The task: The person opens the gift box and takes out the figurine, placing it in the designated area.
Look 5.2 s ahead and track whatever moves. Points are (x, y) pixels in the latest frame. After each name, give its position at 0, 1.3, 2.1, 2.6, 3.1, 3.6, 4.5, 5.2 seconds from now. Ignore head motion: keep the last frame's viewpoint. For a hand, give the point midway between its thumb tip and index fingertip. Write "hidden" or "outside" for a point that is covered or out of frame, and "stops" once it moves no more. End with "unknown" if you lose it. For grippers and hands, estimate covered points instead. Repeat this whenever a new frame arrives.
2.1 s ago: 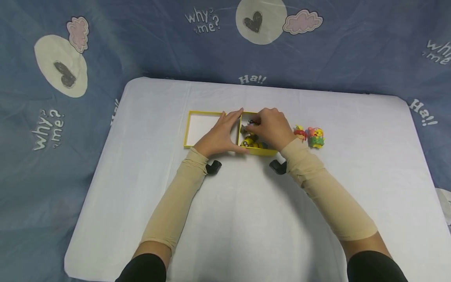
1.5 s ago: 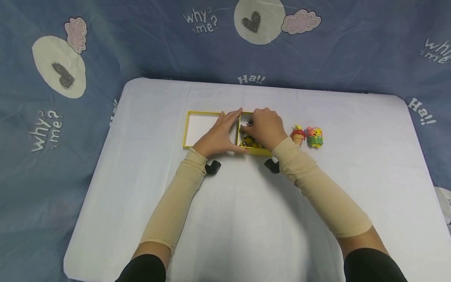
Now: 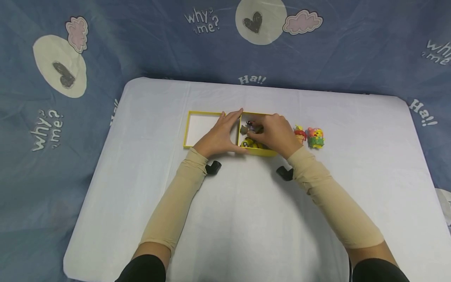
small gray animal figurine: hidden (260, 132) (270, 130) (286, 130) (301, 131) (319, 133) (331, 139) (330, 141)
right hand: (242, 131) (251, 135) (263, 136) (279, 134) (296, 136) (311, 136) (324, 141) (321, 144)

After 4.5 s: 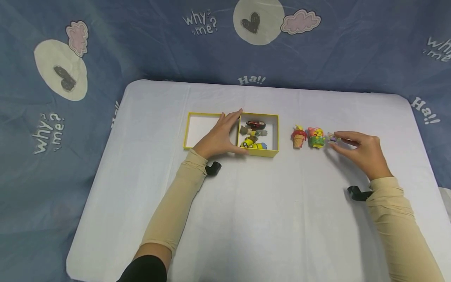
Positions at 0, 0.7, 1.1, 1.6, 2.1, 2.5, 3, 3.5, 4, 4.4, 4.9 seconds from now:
right hand: (324, 140) (321, 144) (321, 144) (321, 143) (321, 142) (321, 143) (322, 143) (324, 140) (316, 138) (304, 138) (289, 140)

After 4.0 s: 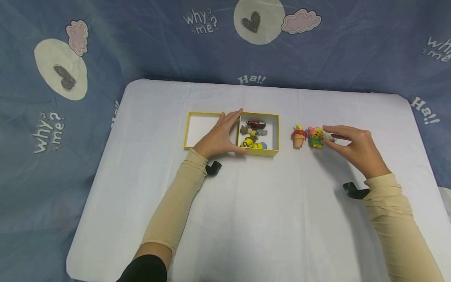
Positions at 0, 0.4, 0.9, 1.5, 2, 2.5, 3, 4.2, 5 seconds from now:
right hand: (316, 138) (304, 138) (289, 140) (274, 140) (264, 143) (258, 145) (256, 148) (249, 144) (250, 146)

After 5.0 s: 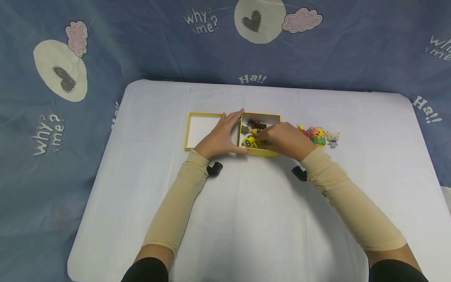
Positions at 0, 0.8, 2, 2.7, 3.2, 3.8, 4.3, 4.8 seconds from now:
minion figurine in blue overalls: (261, 143) (266, 141) (268, 127) (273, 126) (287, 126) (308, 126) (324, 126) (337, 127)
right hand: (251, 146) (262, 145) (262, 128) (269, 125) (282, 125) (303, 125) (319, 124) (330, 127)

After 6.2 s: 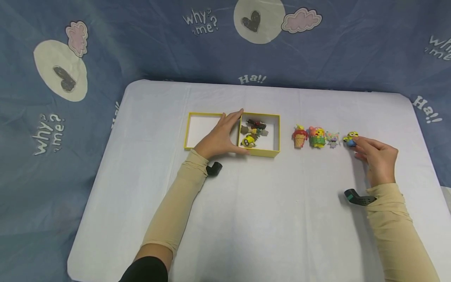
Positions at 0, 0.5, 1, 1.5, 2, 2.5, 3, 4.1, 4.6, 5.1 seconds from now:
right hand: (347, 137) (346, 138) (345, 138) (344, 138) (345, 138) (351, 134) (336, 128) (284, 136) (263, 140) (251, 139)

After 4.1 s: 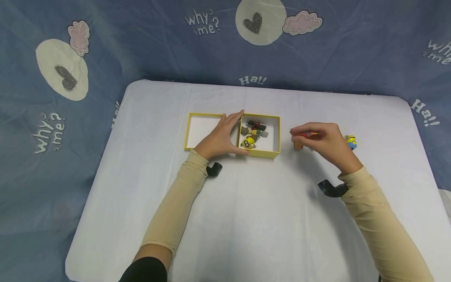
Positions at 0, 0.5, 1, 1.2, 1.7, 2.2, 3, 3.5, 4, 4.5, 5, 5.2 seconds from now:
yellow minion figurine with dark goggles: (249, 142) (249, 142) (249, 142) (249, 142) (249, 142) (249, 142) (249, 143) (249, 142) (251, 136) (257, 127) (272, 124) (277, 128)
right hand: (285, 137) (264, 141) (252, 140) (249, 140) (243, 139) (240, 141) (239, 145) (241, 144) (244, 135) (252, 124) (266, 123) (271, 125)

